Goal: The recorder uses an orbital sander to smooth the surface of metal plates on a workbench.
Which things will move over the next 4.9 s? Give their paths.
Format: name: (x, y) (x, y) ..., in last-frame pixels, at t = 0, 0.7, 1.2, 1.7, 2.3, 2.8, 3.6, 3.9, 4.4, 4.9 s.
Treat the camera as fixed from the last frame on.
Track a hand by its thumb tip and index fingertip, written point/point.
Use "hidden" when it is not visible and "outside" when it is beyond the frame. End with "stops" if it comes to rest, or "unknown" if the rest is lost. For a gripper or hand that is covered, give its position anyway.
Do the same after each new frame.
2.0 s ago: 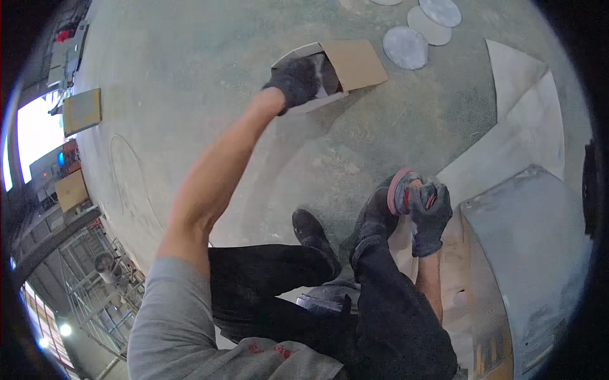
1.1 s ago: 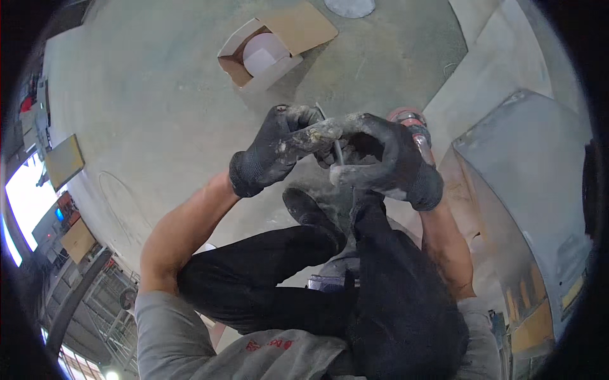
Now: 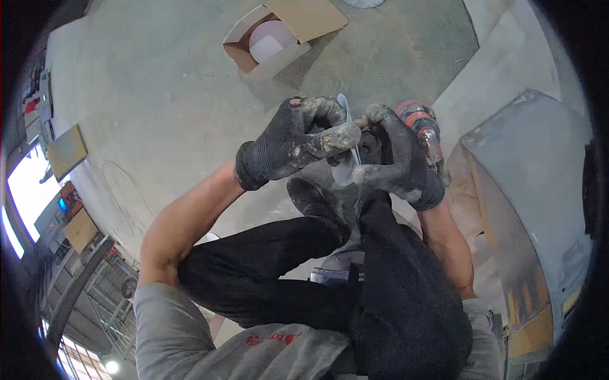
red and black orbital sander: (421, 127) (421, 127) (421, 127) (396, 128) (459, 203) (518, 245) (456, 332) (460, 331) hidden hidden
round pale sanding disc: (350, 139) (349, 116) (401, 82) (337, 98) (419, 165) (450, 351) (494, 314) (501, 316) outside hidden
round pale sanding disc: (343, 142) (327, 118) (259, 33) (266, 43) stops
left hand: (351, 144)/(342, 142) (326, 127)/(317, 126) (235, 39)/(229, 38) (330, 109)/(331, 86) (391, 169)/(390, 153) (413, 361)/(395, 342) (459, 364)/(436, 362) (468, 370)/(453, 362) outside (532, 251)/(562, 225)
right hand: (352, 179)/(357, 126) (370, 122)/(370, 122) (427, 99)/(426, 105) (390, 120)/(400, 95) (464, 162)/(463, 128) (518, 208)/(519, 165) (521, 284)/(533, 243) (526, 288)/(535, 245) unknown

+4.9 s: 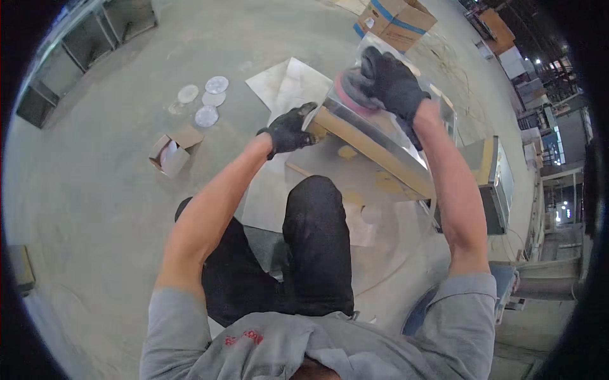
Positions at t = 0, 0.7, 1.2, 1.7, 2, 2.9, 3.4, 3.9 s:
red and black orbital sander: (360, 90) (350, 80) (350, 61) (348, 64) (378, 88) (368, 105) (392, 117) (418, 138)
left hand: (314, 136)/(315, 112) (324, 141)/(321, 101) (325, 141)/(321, 101) (321, 141)/(318, 106) (322, 138)/(322, 100) (319, 109)/(326, 90) (315, 113)/(325, 97) (313, 112)/(320, 90)
right hand: (358, 78)/(370, 66) (346, 65)/(362, 55) (338, 69)/(351, 58) (347, 54)/(353, 47) (377, 74)/(387, 67) (370, 98)/(381, 82) (387, 104)/(395, 83) (413, 125)/(418, 114)

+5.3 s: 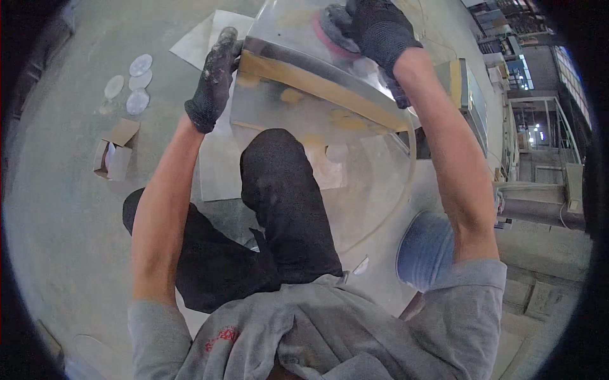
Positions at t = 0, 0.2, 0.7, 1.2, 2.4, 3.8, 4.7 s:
red and black orbital sander: (341, 30) (357, 60) (404, 97) (353, 52) (404, 85) (413, 88) (434, 124)
left hand: (234, 59)/(243, 35) (241, 60)/(244, 35) (235, 52)/(241, 32) (236, 48)/(247, 32) (219, 45)/(234, 36) (211, 51)/(222, 31) (204, 44)/(222, 34)
right hand: (340, 20)/(358, 7) (357, 46)/(371, 29) (402, 100)/(410, 81) (356, 51)/(362, 34) (402, 66)/(414, 57) (406, 80)/(417, 67) (438, 107)/(447, 106)

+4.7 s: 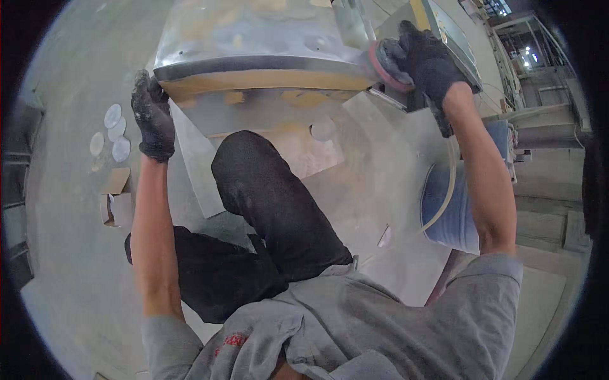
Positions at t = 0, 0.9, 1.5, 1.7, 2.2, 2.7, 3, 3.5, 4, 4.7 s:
red and black orbital sander: (394, 63) (374, 61) outside outside outside outside outside outside outside outside
left hand: (135, 91)/(148, 73) (138, 47)/(151, 36) (185, 26)/(166, 17) (193, 20)/(167, 11) (193, 22)/(168, 11) (194, 25)/(169, 13) stops
right hand: (389, 42)/(401, 38) (367, 51)/(371, 32) outside outside outside outside outside outside outside outside

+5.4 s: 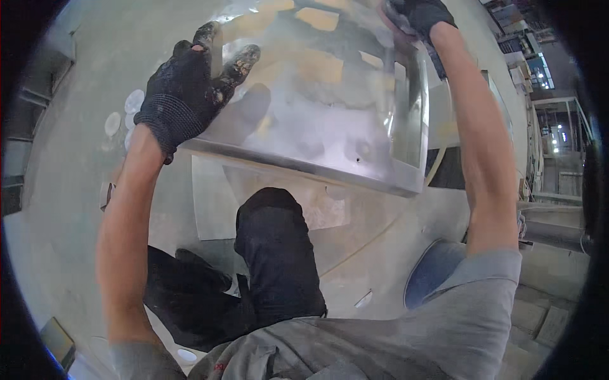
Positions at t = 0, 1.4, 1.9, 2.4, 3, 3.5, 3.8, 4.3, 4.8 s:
red and black orbital sander: (403, 17) (390, 15) (416, 27) (374, 7) outside outside outside (391, 13) outside
left hand: (233, 66)/(208, 36) (230, 66)/(207, 35) (231, 67)/(209, 34) (232, 66)/(209, 36) (249, 78)/(214, 46) (223, 89)/(193, 55) (219, 90)/(194, 59) (218, 90)/(198, 64) (212, 94)/(194, 70)
right hand: (401, 9)/(414, 11) (394, 6)/(407, 7) (412, 12)/(424, 13) outside outside outside outside outside outside

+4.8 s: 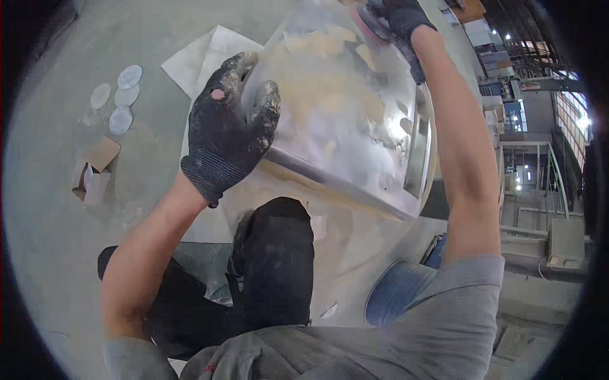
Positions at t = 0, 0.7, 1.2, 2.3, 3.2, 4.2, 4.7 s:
red and black orbital sander: (379, 20) outside outside (321, 17) (257, 75) (324, 25) (322, 41)
left hand: (267, 94)/(252, 62) (269, 96)/(255, 63) (270, 111)/(253, 72) (267, 143)/(240, 88) (252, 152)/(234, 119) (247, 146)/(226, 118) (248, 138)/(230, 113)
right hand: outside/(375, 5) outside outside (310, 1)/outside (254, 55)/(268, 35) (319, 12)/(327, 3) (314, 21)/(331, 12)

